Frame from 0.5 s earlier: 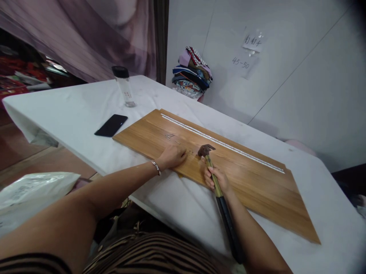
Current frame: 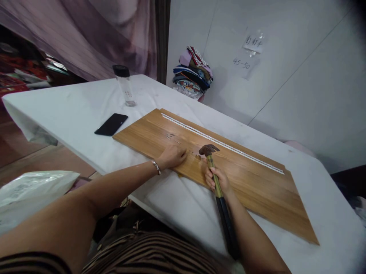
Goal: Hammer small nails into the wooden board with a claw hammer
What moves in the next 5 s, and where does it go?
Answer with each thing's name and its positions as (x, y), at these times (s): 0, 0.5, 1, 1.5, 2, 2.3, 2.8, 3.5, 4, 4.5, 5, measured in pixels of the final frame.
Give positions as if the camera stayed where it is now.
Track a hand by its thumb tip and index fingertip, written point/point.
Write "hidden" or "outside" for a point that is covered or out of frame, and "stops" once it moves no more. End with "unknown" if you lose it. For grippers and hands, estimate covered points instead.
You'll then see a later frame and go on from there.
left hand: (187, 153)/(183, 156) (186, 153)/(182, 156) (187, 153)/(183, 156) (187, 154)/(183, 157) (187, 154)/(183, 157) (187, 154)/(183, 157) (188, 154)/(182, 157) (177, 141)/(177, 143) (175, 144)/(177, 144) (177, 154)/(176, 156) (181, 159)/(177, 162)

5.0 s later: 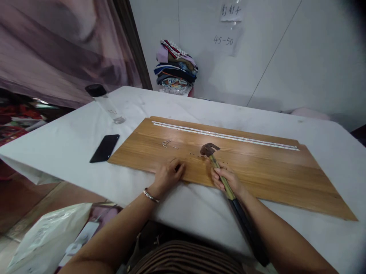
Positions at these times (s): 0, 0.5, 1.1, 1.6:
left hand: (183, 165)/(180, 169) (184, 165)/(181, 169) (176, 157)/(178, 157) (174, 150)/(176, 152)

